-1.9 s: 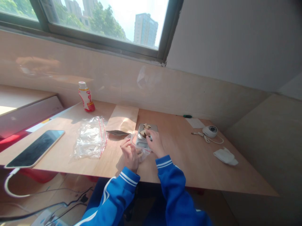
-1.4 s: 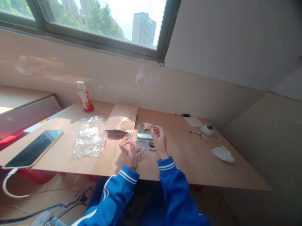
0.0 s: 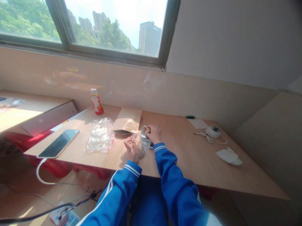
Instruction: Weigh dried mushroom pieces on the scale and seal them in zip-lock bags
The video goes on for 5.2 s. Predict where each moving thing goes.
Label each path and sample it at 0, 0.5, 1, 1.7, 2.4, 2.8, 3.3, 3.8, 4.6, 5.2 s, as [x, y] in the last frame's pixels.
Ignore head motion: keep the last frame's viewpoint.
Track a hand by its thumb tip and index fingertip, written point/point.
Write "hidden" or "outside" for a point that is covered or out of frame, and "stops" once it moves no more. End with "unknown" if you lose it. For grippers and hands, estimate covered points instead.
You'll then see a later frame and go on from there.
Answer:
clear zip-lock bag with red seal: [142, 144] [143, 145] [143, 145] [150, 148] [149, 150] stops
handful of pale dried mushroom pieces: [147, 130] [145, 138] [142, 147] [148, 150] [149, 153] stops
right hand: [146, 131]/[147, 128] [150, 135]/[147, 133] [146, 145]/[152, 140] [161, 143]/[159, 143] [163, 144]/[161, 145] [164, 144]/[162, 146] [165, 144]/[163, 146] [164, 144]/[164, 145] [167, 144]/[164, 146] [167, 144]/[164, 147]

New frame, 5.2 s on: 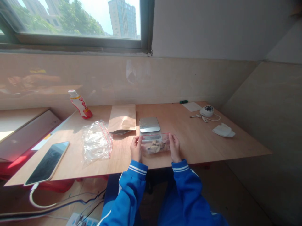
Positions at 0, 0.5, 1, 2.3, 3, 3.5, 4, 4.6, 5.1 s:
left hand: [141, 137]/[142, 138] [141, 137]/[142, 137] [142, 138]/[142, 137] [145, 138]/[145, 137] [147, 140]/[147, 140] stops
right hand: [169, 134]/[167, 137] [166, 136]/[166, 136] [166, 136]/[166, 137] [163, 137]/[162, 138] [161, 138]/[161, 138] stops

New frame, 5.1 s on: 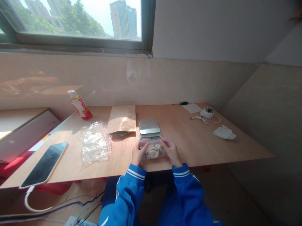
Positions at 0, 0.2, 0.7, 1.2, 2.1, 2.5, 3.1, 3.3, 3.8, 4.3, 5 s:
right hand: [160, 141]/[159, 140] [160, 141]/[159, 141] [160, 141]/[160, 141] [160, 141]/[158, 139] [161, 140]/[159, 140] [162, 140]/[159, 140] [161, 140]/[159, 141] [162, 140]/[159, 141] [166, 138]/[162, 145] [162, 140]/[158, 137] [159, 142]/[158, 142]

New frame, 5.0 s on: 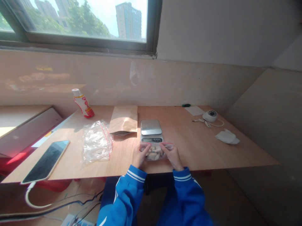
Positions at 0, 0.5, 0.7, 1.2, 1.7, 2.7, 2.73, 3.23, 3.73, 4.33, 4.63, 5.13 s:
clear zip-lock bag with red seal: [155, 151] [156, 152] [156, 152] [155, 153] [155, 153] [156, 152] [155, 152] [155, 151] [155, 151] [184, 145] [181, 142] [176, 133]
handful of pale dried mushroom pieces: [155, 154] [155, 154] [155, 154] [155, 155] [155, 155] [155, 155] [155, 155] [155, 154] [156, 153] [183, 146] [181, 143] [175, 133]
left hand: [151, 145]/[150, 145] [153, 146]/[152, 141] [153, 147]/[152, 145] [153, 147]/[152, 147] [153, 146]/[152, 146] [148, 142]/[152, 144] [146, 141]/[151, 143] [141, 139]/[148, 142] [136, 140]/[143, 140] [139, 141]/[142, 144] stops
right hand: [160, 144]/[160, 144] [160, 146]/[158, 139] [159, 146]/[158, 142] [159, 146]/[157, 146] [159, 146]/[157, 145] [162, 144]/[158, 142] [164, 143]/[159, 140] [167, 141]/[160, 142] [169, 144]/[167, 146] [196, 143]/[203, 142] [178, 147]/[183, 141] [175, 139]/[181, 130]

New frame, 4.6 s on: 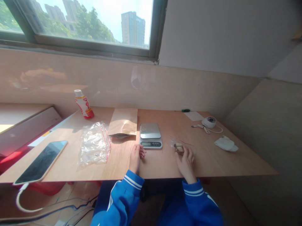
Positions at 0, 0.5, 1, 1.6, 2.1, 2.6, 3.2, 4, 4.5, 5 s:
clear zip-lock bag with red seal: [180, 148] [175, 137] stops
handful of pale dried mushroom pieces: [179, 148] [174, 138] stops
handful of dark dried mushroom pieces: hidden hidden hidden hidden hidden hidden [126, 142] [148, 128] stops
left hand: [140, 144]/[143, 148] [140, 145]/[142, 148] [126, 140]/[127, 132] [125, 136]/[122, 132] [125, 135]/[117, 130] [126, 135]/[123, 134] [131, 140]/[129, 139] [148, 131]/[145, 124] [132, 132]/[131, 128] [123, 137]/[125, 130]
right hand: [176, 152]/[182, 146] [174, 144]/[180, 135] [176, 146]/[180, 138] [177, 146]/[180, 138] [177, 147]/[179, 139] stops

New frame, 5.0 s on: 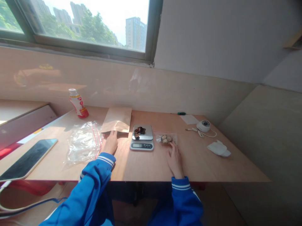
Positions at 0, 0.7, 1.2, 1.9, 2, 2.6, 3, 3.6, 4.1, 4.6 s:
handful of tan dried mushroom pieces: hidden hidden hidden hidden [119, 136] [119, 138] [126, 141] [149, 135] stops
left hand: [115, 138]/[118, 131] [117, 134]/[114, 131] [119, 134]/[116, 133] [118, 139]/[118, 136] [118, 139]/[118, 136] [120, 139]/[121, 137] [128, 142]/[127, 134] [148, 135]/[150, 132] [121, 135]/[123, 133] [117, 140]/[120, 136]

